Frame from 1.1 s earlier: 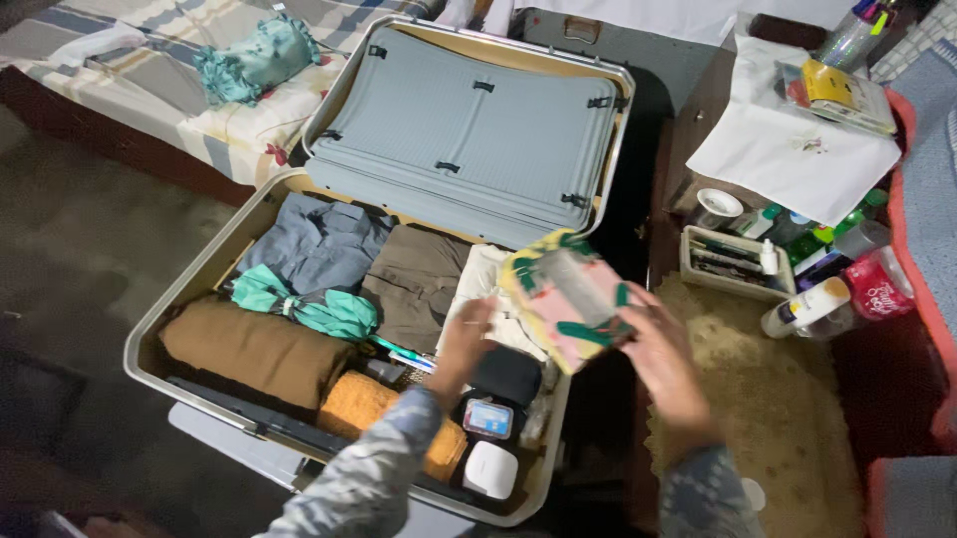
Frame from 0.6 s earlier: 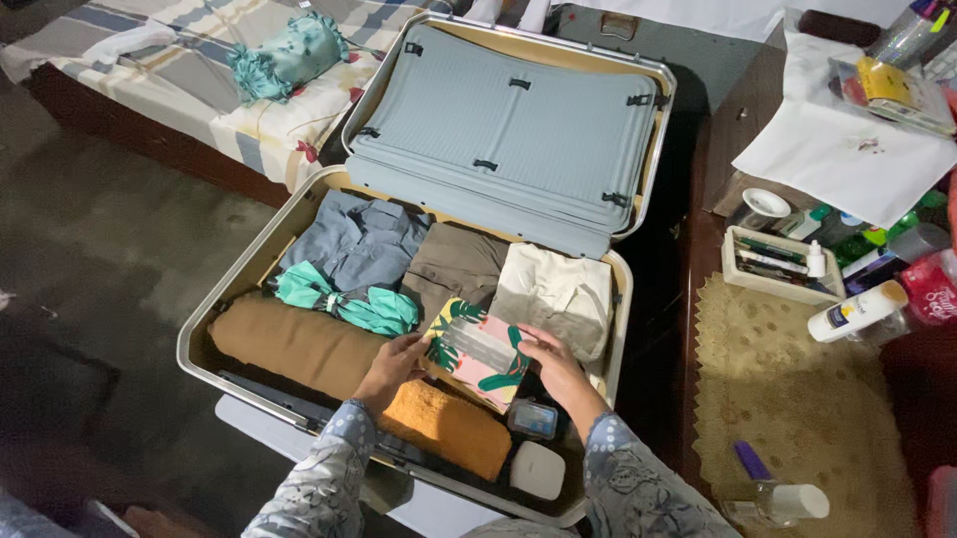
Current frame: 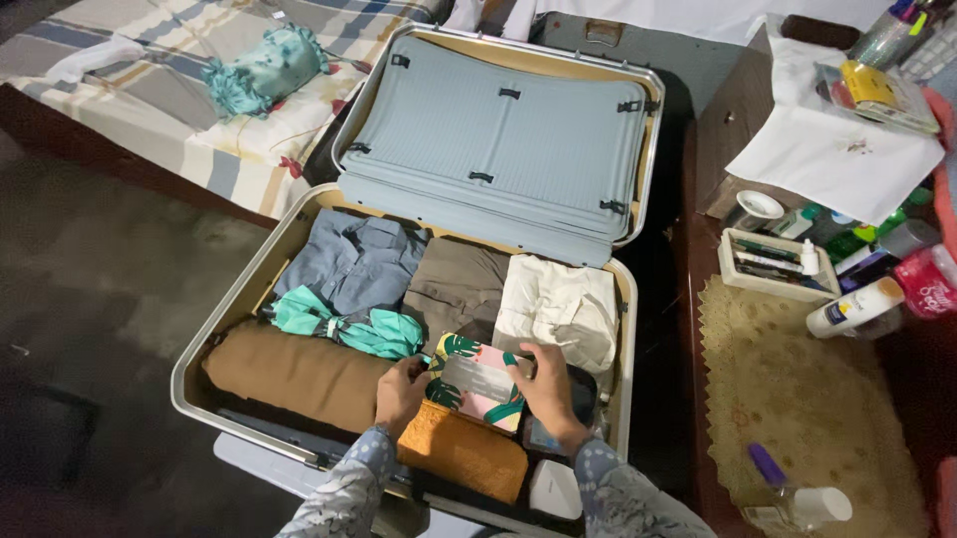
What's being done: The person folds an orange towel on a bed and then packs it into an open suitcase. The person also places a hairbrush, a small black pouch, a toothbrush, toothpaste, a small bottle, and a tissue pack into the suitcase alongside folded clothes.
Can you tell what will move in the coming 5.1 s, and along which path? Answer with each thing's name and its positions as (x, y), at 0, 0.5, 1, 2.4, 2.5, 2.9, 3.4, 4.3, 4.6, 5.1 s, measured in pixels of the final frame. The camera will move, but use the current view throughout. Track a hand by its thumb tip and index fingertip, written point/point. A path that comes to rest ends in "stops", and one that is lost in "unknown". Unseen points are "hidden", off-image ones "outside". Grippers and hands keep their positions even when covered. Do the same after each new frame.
left hand: (431, 375)/(422, 362) (442, 392)/(428, 363) (436, 391)/(425, 344) (496, 424)/(500, 412) (492, 417)/(496, 407) (442, 400)/(453, 365) (413, 420)/(433, 382) (440, 415)/(460, 383) (400, 396)/(420, 374) (280, 361)/(320, 334)
right hand: (510, 371)/(523, 347) (477, 413)/(506, 358) (472, 415)/(496, 357) (494, 434)/(495, 418) (489, 426)/(493, 413) (449, 389)/(451, 371) (435, 406)/(438, 390) (447, 381)/(452, 388) (410, 370)/(417, 370) (331, 357)/(337, 346)

